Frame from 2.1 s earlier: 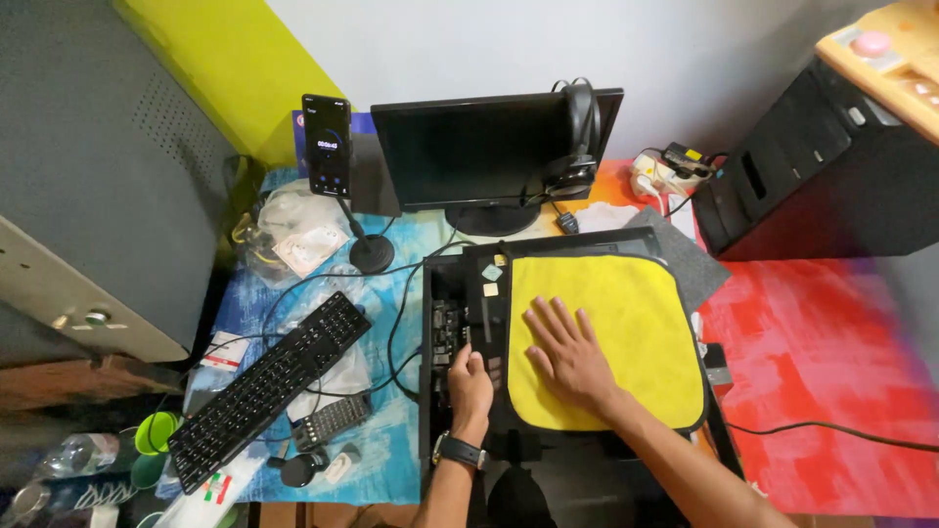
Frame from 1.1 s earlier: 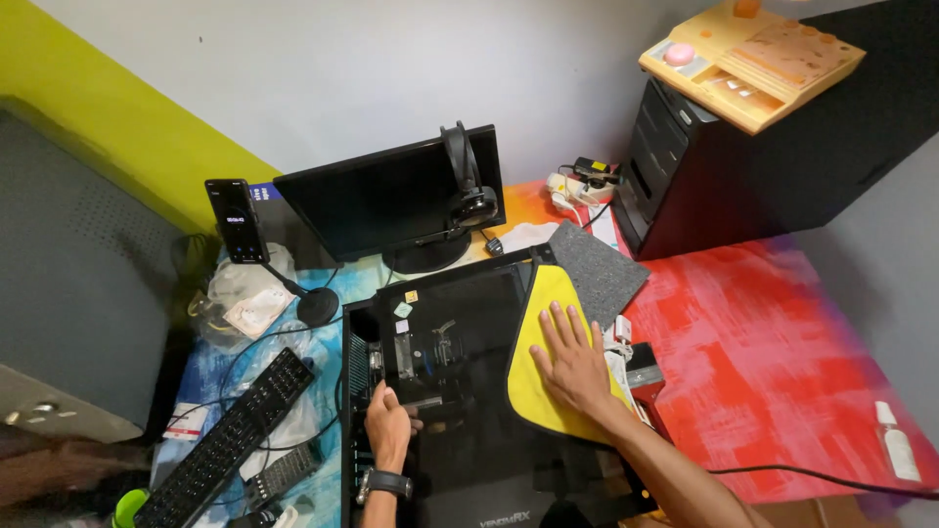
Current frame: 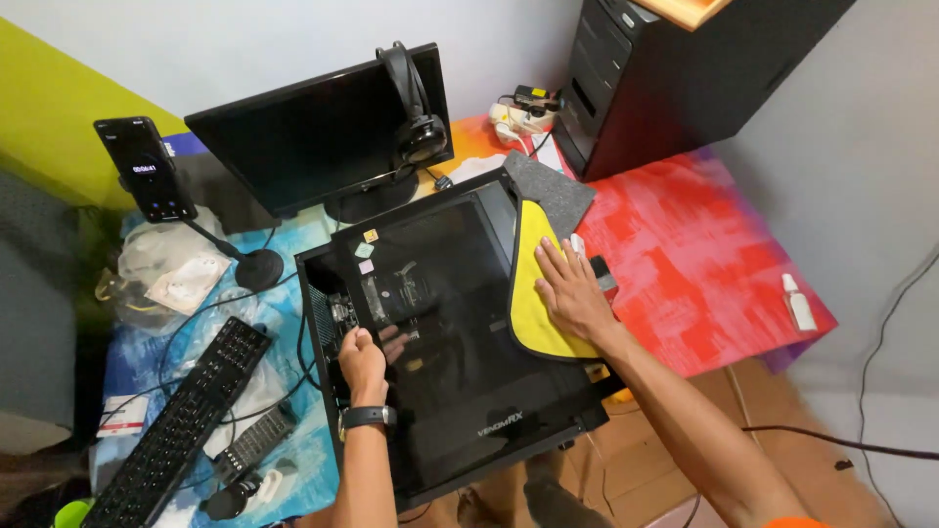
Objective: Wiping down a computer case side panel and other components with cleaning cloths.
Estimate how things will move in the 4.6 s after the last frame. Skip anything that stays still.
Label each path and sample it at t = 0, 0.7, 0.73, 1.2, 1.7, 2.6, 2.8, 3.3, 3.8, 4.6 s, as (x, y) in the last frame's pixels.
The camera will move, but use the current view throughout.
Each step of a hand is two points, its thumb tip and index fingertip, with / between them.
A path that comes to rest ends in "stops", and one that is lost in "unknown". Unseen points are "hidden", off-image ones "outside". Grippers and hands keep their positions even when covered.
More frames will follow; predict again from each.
yellow and grey microfiber cloth: (546, 290) (508, 376) (497, 382) (487, 404) (553, 359) (605, 362) (618, 352) (500, 385) (475, 402) (462, 380)
left hand: (359, 334)/(362, 324) (365, 332)/(359, 325) (364, 333)/(360, 326) (360, 334)/(356, 327) (366, 334)/(361, 330) (359, 335)/(377, 324) (355, 338)/(381, 334) (371, 351)/(365, 353) (323, 371)/(370, 353) (337, 352)/(380, 350)
right hand: (537, 282)/(534, 249) (426, 401)/(421, 358) (414, 410)/(409, 366) (418, 439)/(405, 391) (507, 359)/(515, 318) (613, 326)/(613, 323) (647, 331)/(644, 319) (437, 404)/(428, 366) (408, 460)/(391, 435) (380, 412)/(362, 370)

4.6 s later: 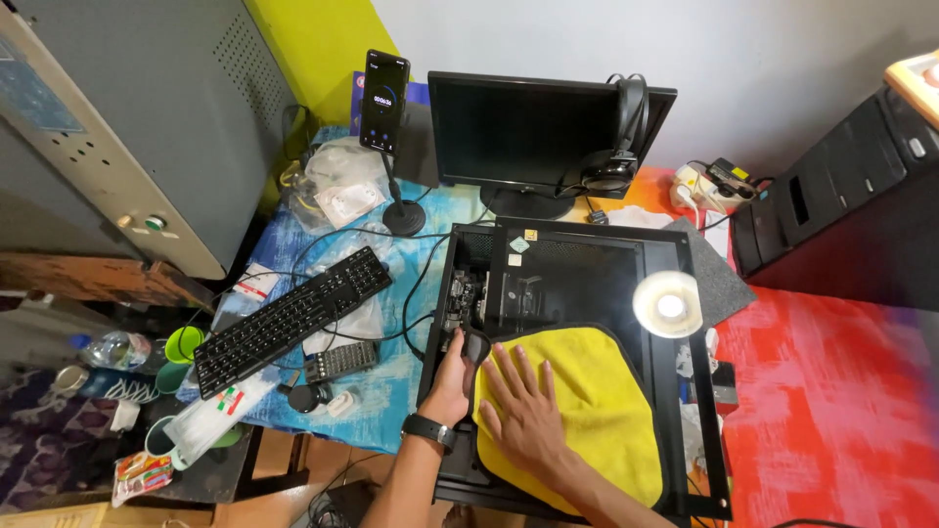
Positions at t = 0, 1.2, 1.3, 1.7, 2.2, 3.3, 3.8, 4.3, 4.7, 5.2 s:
yellow and grey microfiber cloth: (569, 418) (659, 330) (632, 339) (591, 405) (674, 401) (669, 384) (636, 289) (589, 384) (554, 349) (401, 340)
left hand: (460, 329)/(497, 346) (480, 326)/(497, 351) (480, 327)/(505, 354) (486, 345)/(491, 351) (484, 331)/(498, 349) (481, 327)/(498, 350) (481, 327)/(497, 349) (488, 333)/(466, 328) (552, 352)/(531, 312) (354, 315)/(336, 300)
right hand: (480, 403)/(483, 358) (581, 278)/(599, 249) (549, 294)/(563, 262) (482, 399)/(481, 352) (625, 351)/(632, 323) (599, 368)/(594, 331) (572, 270)/(573, 241) (629, 344)/(603, 361) (650, 302)/(595, 315) (425, 309)/(427, 293)

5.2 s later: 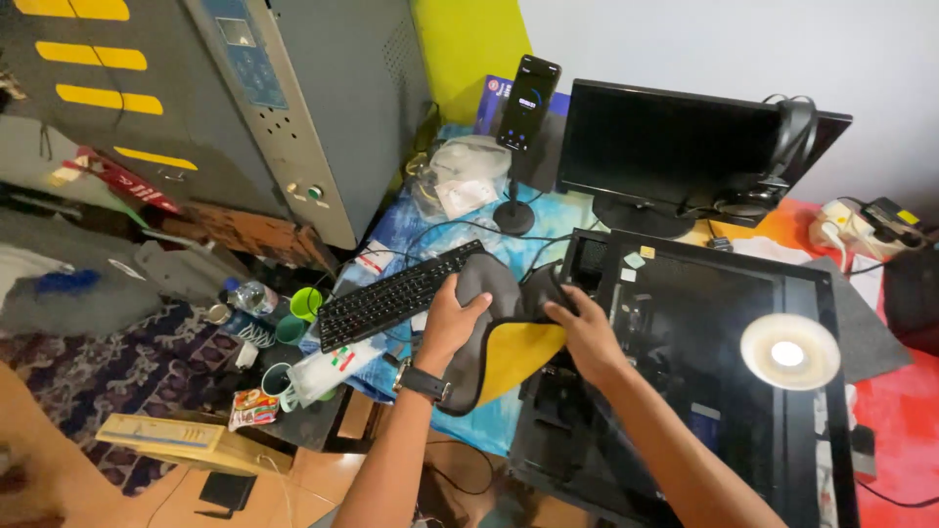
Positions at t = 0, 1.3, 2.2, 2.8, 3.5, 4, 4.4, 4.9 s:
yellow and grey microfiber cloth: (499, 334) (443, 320) stops
black-framed glass side panel: (704, 381) (708, 387) (768, 376) (876, 388) outside outside (928, 395) (665, 346)
left hand: (486, 299)/(467, 283) (595, 351)/(585, 338) (731, 349)/(708, 323) outside/(921, 352) (859, 404)/(838, 403) (836, 354)/(896, 389) (701, 298)/(728, 301) (564, 282)/(560, 278)
right hand: (554, 305)/(555, 290) (600, 392)/(648, 359) (699, 442)/(728, 380) outside outside outside outside (841, 428)/(831, 429)

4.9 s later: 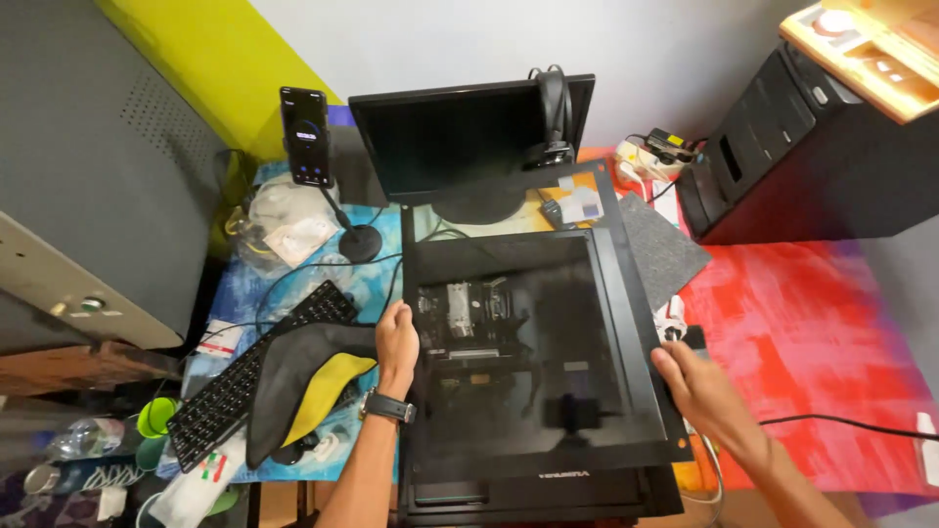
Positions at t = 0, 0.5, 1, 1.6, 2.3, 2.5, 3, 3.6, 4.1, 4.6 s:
black-framed glass side panel: (528, 323) (548, 343) (541, 363) stops
small spray bottle: (929, 450) (929, 450) (929, 450) (929, 450) (929, 450) (929, 450) (923, 440) (883, 349) (658, 293) (669, 338)
left hand: (403, 307)/(404, 301) (435, 320)/(435, 312) (434, 333)/(437, 326) (509, 303)/(496, 288) (903, 472)/(908, 468) outside (901, 446)/(901, 437) (877, 348)/(868, 340) (581, 269)/(592, 267) (441, 319)/(438, 303)
right hand: (658, 358)/(655, 357) (668, 383)/(668, 395) (662, 381)/(671, 405) (697, 421)/(691, 427) outside outside (898, 460)/(920, 446) (848, 362)/(904, 336) (655, 296)/(696, 234) (646, 326)/(673, 301)

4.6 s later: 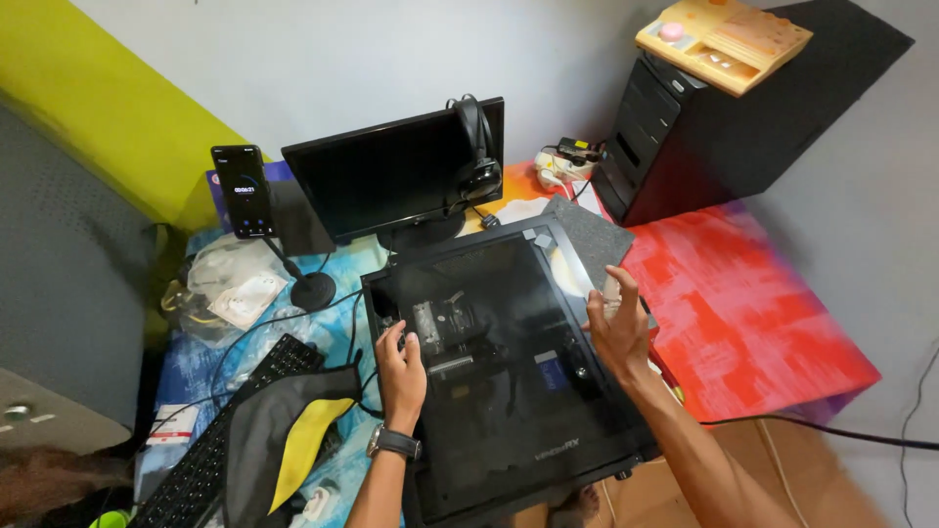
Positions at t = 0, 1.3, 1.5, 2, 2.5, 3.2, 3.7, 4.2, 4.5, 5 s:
small spray bottle: (612, 301) (580, 268) (559, 285) (493, 313) (505, 367) (596, 383) (679, 411) (719, 459) (683, 479) (578, 503)
left hand: (409, 336)/(402, 323) (390, 345)/(397, 335) (391, 348)/(398, 339) (375, 362)/(386, 355) (379, 364)/(389, 357) (390, 374)/(394, 360) (463, 392)/(466, 377) (500, 421)/(504, 403) (471, 438)/(475, 421) (386, 458)/(390, 438)
right hand: (591, 295)/(607, 268) (566, 270)/(570, 244) (546, 286)/(546, 265) (480, 313)/(479, 291) (493, 369)/(490, 348) (583, 379)/(589, 356) (665, 405)/(676, 383) (701, 450)/(712, 434) (669, 474)/(675, 455) (561, 504)/(552, 489)

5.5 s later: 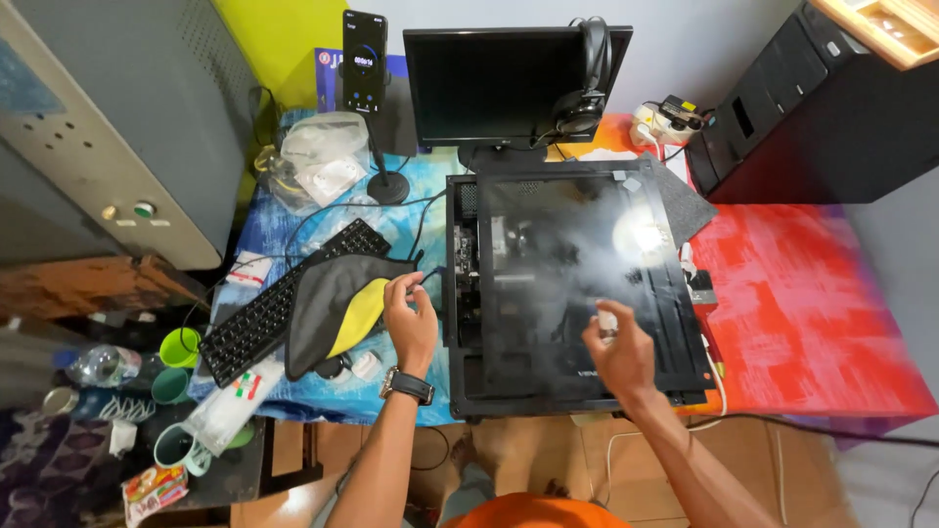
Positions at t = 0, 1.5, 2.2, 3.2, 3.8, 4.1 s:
yellow and grey microfiber cloth: (340, 308) (350, 303) (342, 303) (350, 254) (551, 164) (685, 198)
small spray bottle: (606, 324) (703, 197) (397, 276) (408, 325) stops
left hand: (415, 289)/(422, 278) (398, 307)/(392, 292) (370, 325)/(352, 310) (342, 256)/(330, 242) (550, 151)/(559, 127) (689, 108)/(690, 96)
right hand: (594, 323)/(597, 304) (679, 193)/(704, 174) (398, 286)/(390, 264) (394, 314)/(396, 294) (525, 202)/(578, 112) (685, 201)/(671, 168)

